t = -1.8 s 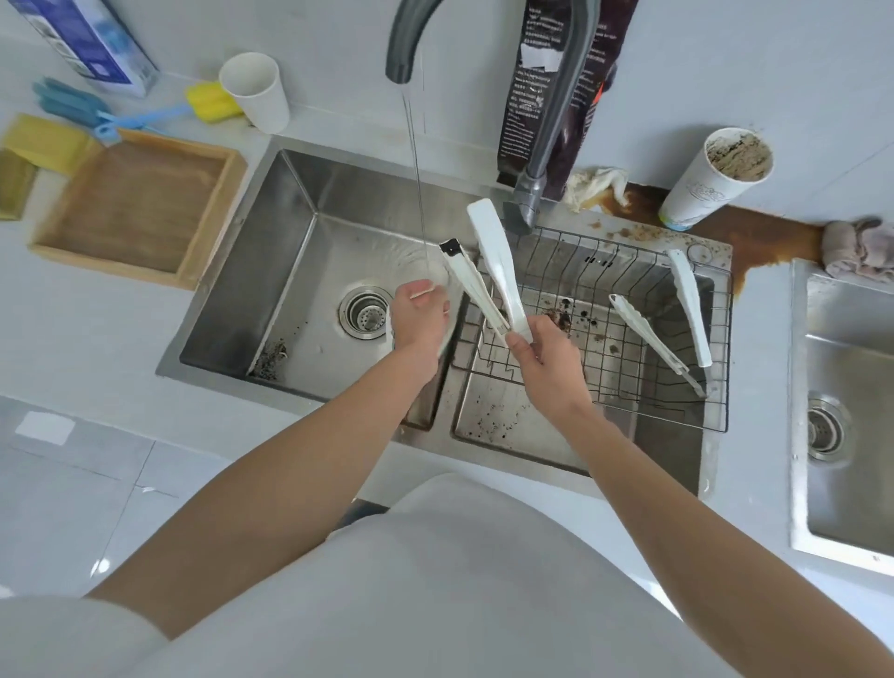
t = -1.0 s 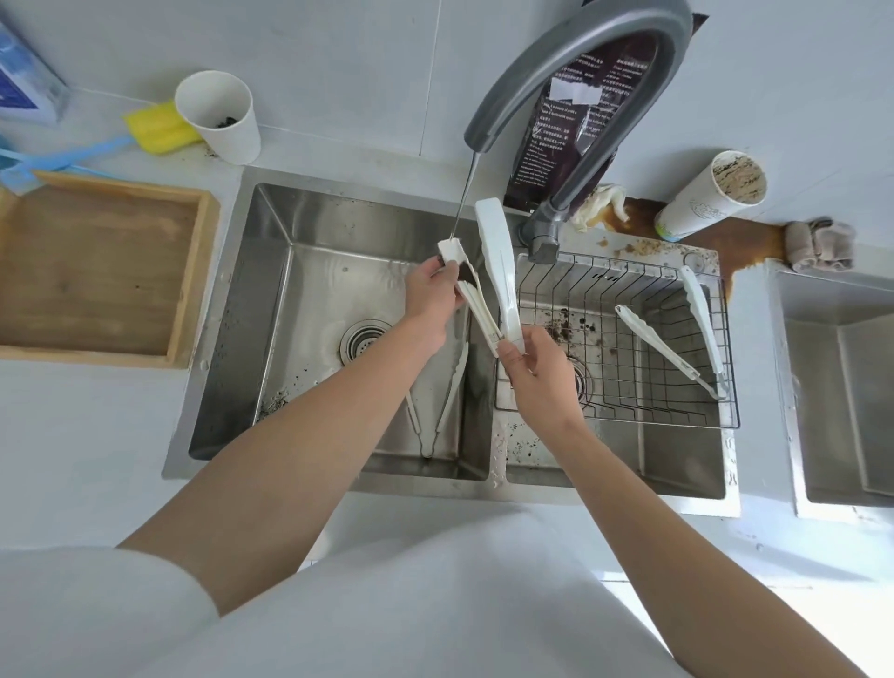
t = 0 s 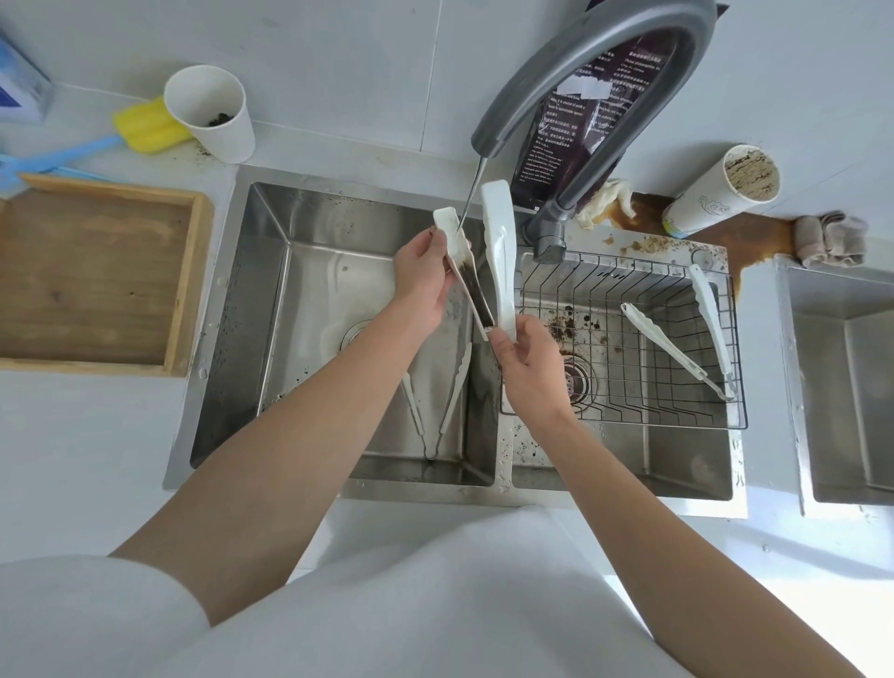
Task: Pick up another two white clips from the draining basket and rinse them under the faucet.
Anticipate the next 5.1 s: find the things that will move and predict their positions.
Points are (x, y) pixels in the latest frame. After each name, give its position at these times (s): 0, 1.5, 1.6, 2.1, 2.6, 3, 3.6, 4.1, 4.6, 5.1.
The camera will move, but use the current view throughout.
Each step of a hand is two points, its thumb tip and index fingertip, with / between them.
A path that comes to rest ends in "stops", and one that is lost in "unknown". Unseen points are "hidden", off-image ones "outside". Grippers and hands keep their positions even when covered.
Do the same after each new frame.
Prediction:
white tongs: (500, 273) (508, 279) (509, 279) (506, 272) (517, 275) (516, 277) (522, 275) (541, 265) (543, 276) (500, 281)
left hand: (443, 239)/(455, 233) (453, 232)/(461, 225) (452, 230)/(460, 224) (472, 261)/(481, 257) (471, 220)/(484, 228) (465, 224)/(479, 232) (460, 218)/(474, 226) (485, 230)/(489, 237) (477, 160)/(487, 182) (457, 177)/(488, 187)
right hand: (495, 325)/(496, 334) (488, 327)/(497, 346) (489, 328)/(496, 345) (489, 325)/(488, 332) (497, 333)/(499, 341) (493, 338)/(498, 354) (499, 334)/(499, 349) (519, 306)/(509, 318) (537, 306)/(518, 314) (539, 309)/(509, 308)

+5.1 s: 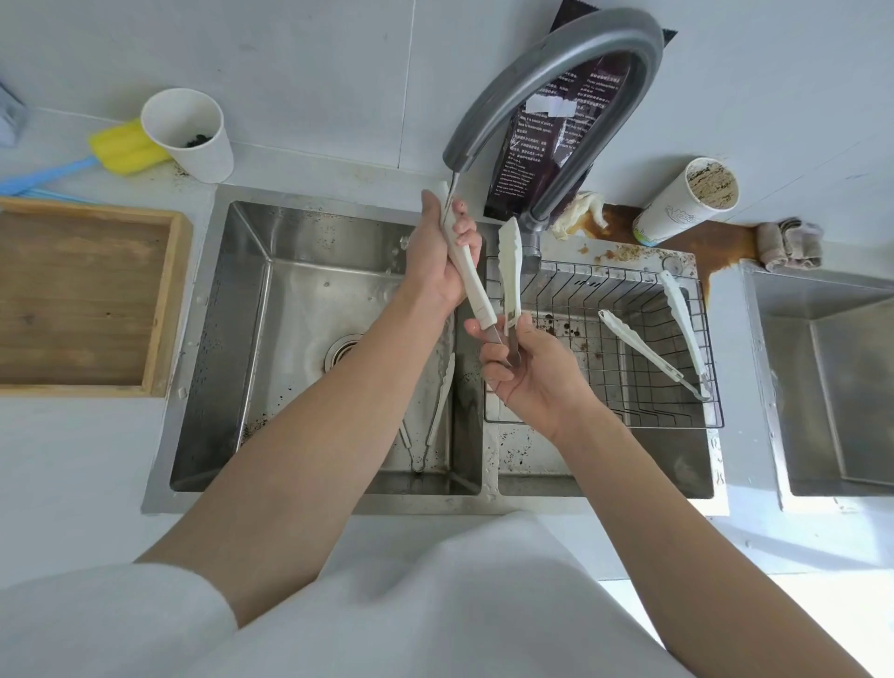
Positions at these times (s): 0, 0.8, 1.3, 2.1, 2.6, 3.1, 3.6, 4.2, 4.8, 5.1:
white tongs: (478, 291) (478, 298) (526, 281) (511, 266) (487, 262) (481, 267) (462, 286) (521, 285) (474, 276) (494, 262)
left hand: (433, 192)/(463, 201) (440, 188)/(457, 210) (448, 224)/(439, 198) (450, 250)/(436, 216) (433, 230)/(449, 244) (446, 252)/(443, 232) (442, 213)/(456, 226) (452, 199)/(458, 232) (446, 235)/(457, 253) (470, 244)/(473, 247)
right hand: (517, 317)/(488, 317) (497, 320)/(480, 335) (504, 323)/(500, 330) (499, 315)/(501, 338) (466, 328)/(478, 346) (477, 338)/(482, 350) (468, 345)/(469, 347) (497, 330)/(501, 324) (460, 349)/(476, 328) (473, 334)/(487, 313)

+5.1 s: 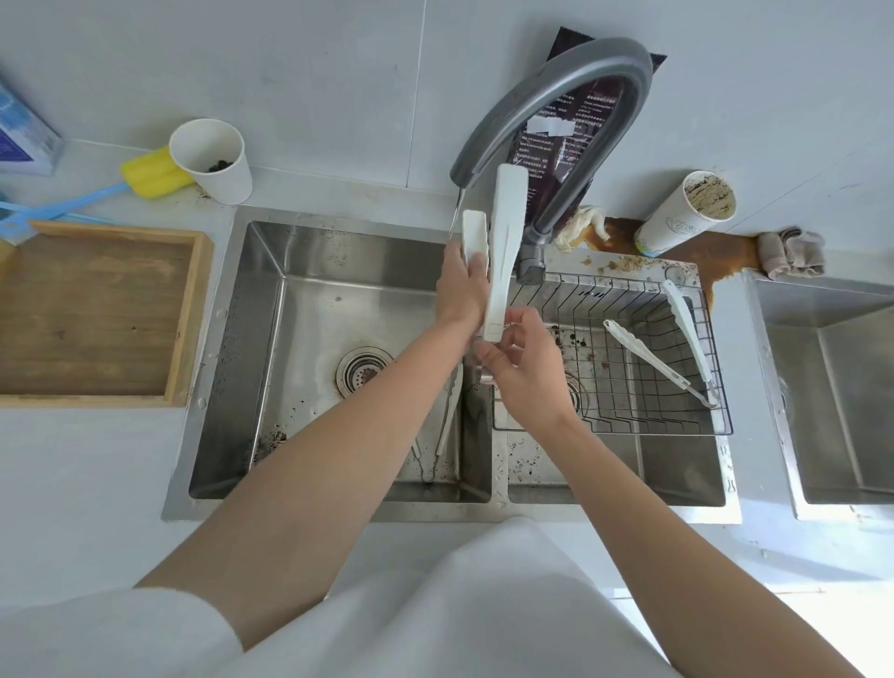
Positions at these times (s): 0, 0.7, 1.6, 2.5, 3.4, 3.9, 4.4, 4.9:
white tongs: (500, 273) (501, 243) (397, 235) (431, 261) (435, 307) (408, 339) (411, 367) (404, 379)
left hand: (477, 256)/(479, 259) (453, 242)/(446, 219) (382, 217)/(384, 225) (429, 251)/(436, 253) (447, 309)/(446, 299) (416, 347)/(422, 356) (410, 385)/(402, 358) (409, 408)/(420, 391)
right hand: (481, 341)/(494, 321) (474, 294)/(482, 275) (414, 196)/(420, 208) (475, 208)/(463, 220) (485, 334)/(494, 318) (459, 355)/(461, 354) (446, 375)/(451, 364) (438, 400)/(442, 389)

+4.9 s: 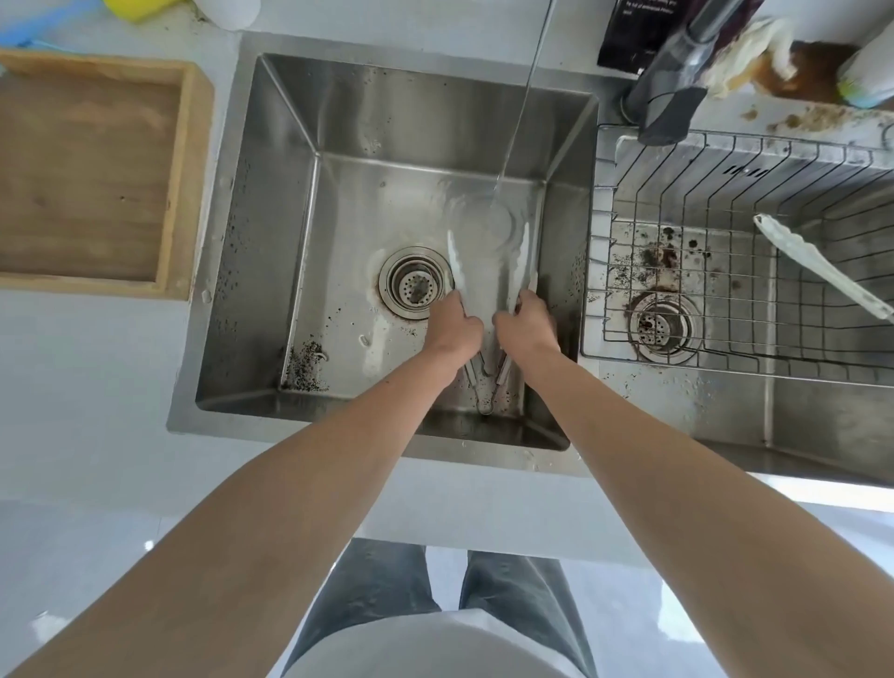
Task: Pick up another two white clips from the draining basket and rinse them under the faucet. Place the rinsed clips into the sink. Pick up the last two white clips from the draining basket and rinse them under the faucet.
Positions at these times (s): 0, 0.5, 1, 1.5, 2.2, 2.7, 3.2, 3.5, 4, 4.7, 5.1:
white tongs: (460, 287) (456, 296) (460, 320) stops
white tongs: (827, 270) (827, 270) (827, 270) (827, 270) (838, 227) (800, 233) (829, 208) (851, 171) (771, 86) (665, 67) (627, 65)
left hand: (465, 324)/(480, 304) (458, 332)/(465, 332) (464, 316)/(479, 310) (602, 293)/(605, 289) outside/(847, 264) outside/(873, 214) outside outside/(891, 152) (707, 113)/(610, 120) (620, 106)/(609, 98) (609, 74)/(622, 68)
right hand: (503, 316)/(508, 303) (498, 329)/(504, 332) (509, 324)/(513, 307) (660, 324)/(656, 295) outside outside outside outside outside (796, 153)/(850, 121) (760, 119)/(768, 84)

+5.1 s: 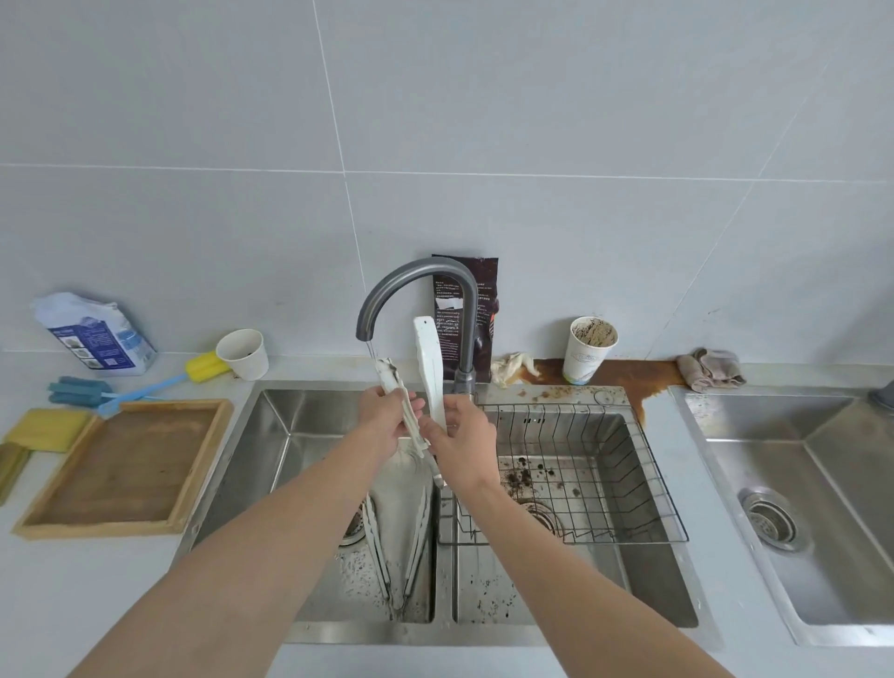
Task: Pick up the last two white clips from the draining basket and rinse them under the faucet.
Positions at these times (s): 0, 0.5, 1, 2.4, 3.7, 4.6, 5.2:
white tongs: (432, 384) (419, 373) (390, 383) (427, 380) (411, 397) (376, 408) (376, 390)
left hand: (400, 397)/(407, 393) (386, 378)/(393, 377) (367, 365)/(374, 380) (383, 364)/(393, 368) (379, 385)/(382, 391) (383, 344)/(385, 364) (362, 363)/(350, 374)
right hand: (424, 414)/(432, 401) (407, 402)/(421, 390) (373, 416)/(385, 407) (429, 397)/(410, 431) (429, 411)/(399, 437) (385, 430)/(387, 431) (388, 385)/(370, 382)

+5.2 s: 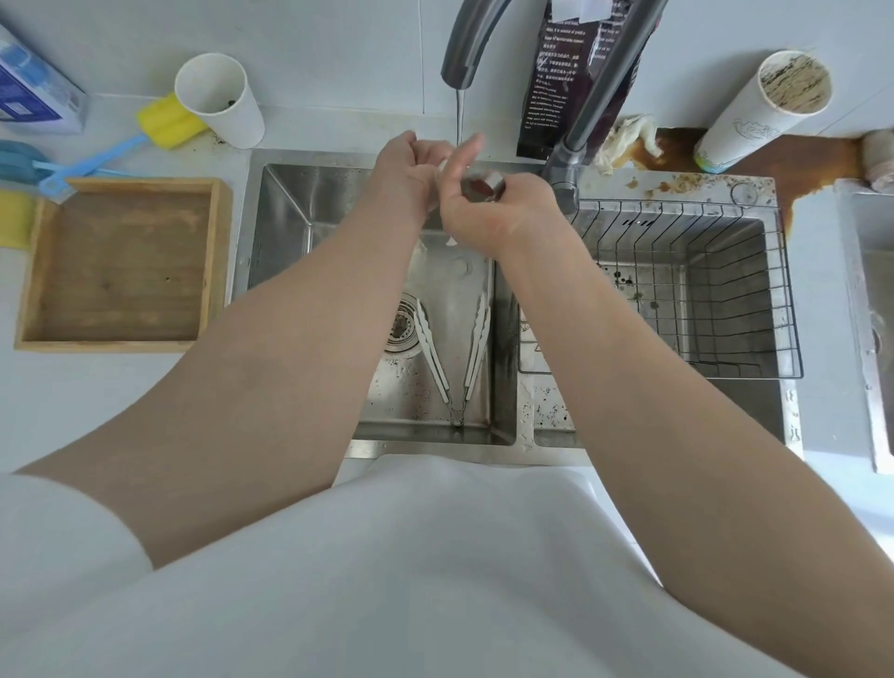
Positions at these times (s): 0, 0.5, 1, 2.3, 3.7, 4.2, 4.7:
white tongs: (472, 189) (471, 206) (471, 223) (459, 168) (472, 174) (503, 168) (489, 200)

